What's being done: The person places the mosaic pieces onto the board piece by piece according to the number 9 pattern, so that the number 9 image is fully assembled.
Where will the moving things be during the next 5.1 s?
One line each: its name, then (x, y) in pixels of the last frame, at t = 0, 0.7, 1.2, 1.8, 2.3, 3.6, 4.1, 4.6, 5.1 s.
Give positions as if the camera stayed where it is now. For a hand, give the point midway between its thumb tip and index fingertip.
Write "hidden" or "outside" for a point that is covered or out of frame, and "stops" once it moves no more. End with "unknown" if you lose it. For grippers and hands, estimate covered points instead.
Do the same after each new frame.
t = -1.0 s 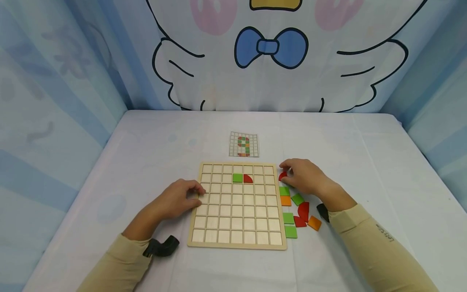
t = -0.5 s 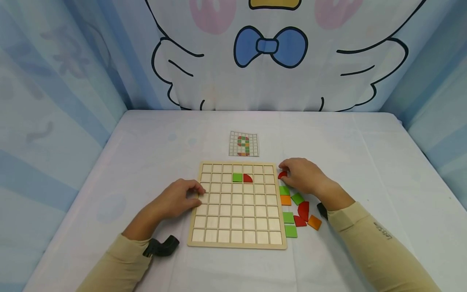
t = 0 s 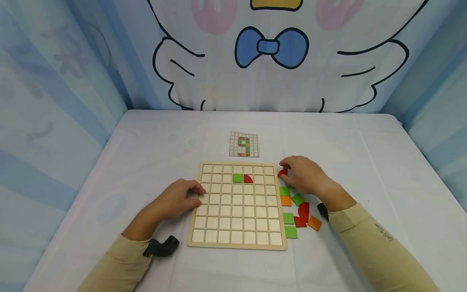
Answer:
red quarter-circle tile: (282, 173) (262, 169) (248, 170) (234, 171) (229, 174) (226, 178) stops
right hand: (282, 171) (262, 167) (249, 168) (235, 169) (228, 172) (227, 176) (227, 176) (229, 176) (231, 175)

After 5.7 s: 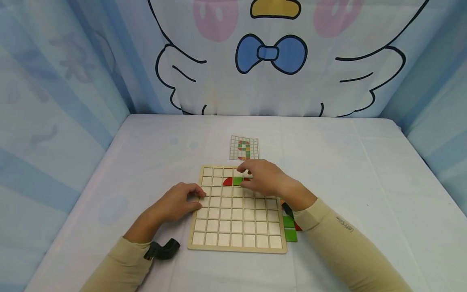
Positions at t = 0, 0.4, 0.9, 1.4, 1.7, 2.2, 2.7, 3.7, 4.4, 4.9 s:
right hand: (241, 177) (253, 176) (266, 174) (280, 176) (286, 178) (291, 182) (292, 185) (292, 184) stops

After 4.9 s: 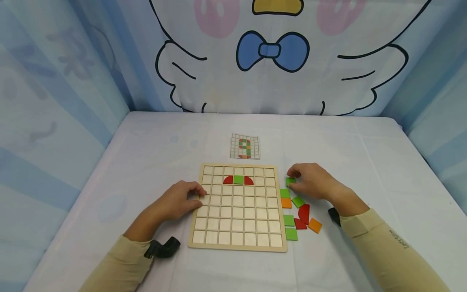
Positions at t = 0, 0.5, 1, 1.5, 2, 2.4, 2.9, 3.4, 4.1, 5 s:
green square tile: (290, 182) (284, 181) (275, 181) (266, 181) (258, 182) (251, 184) (242, 183) (236, 184) (231, 186) (228, 188)
right hand: (290, 181) (283, 180) (274, 180) (266, 180) (258, 182) (251, 183) (243, 183) (236, 185) (231, 186) (228, 187)

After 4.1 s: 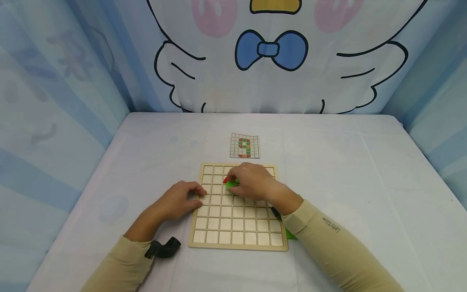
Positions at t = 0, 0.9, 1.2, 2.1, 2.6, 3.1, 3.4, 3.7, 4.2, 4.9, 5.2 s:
right hand: (231, 185) (228, 187) (227, 188) (227, 188) (226, 188) (226, 187) (226, 187) (226, 187) (228, 187) (250, 177) (264, 177)

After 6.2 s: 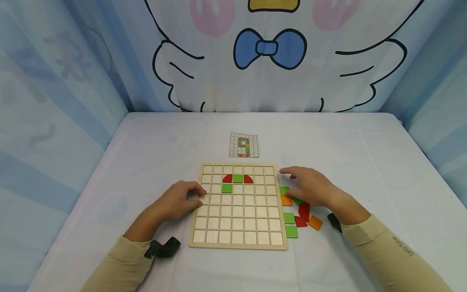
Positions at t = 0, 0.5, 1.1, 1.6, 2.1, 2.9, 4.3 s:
green square tile: (285, 191) (284, 191) (285, 189) (284, 188) (281, 186) (269, 186) (252, 189)
right hand: (284, 182) (284, 184) (285, 188) (285, 186) (282, 185) (269, 184) (254, 189)

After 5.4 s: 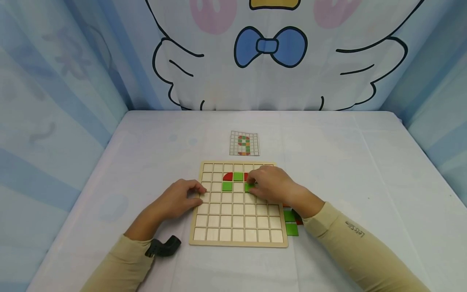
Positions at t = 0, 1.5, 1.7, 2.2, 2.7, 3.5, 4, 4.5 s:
right hand: (251, 186) (250, 187) (250, 187) (252, 186) (259, 181) (277, 181) (284, 190) (284, 196)

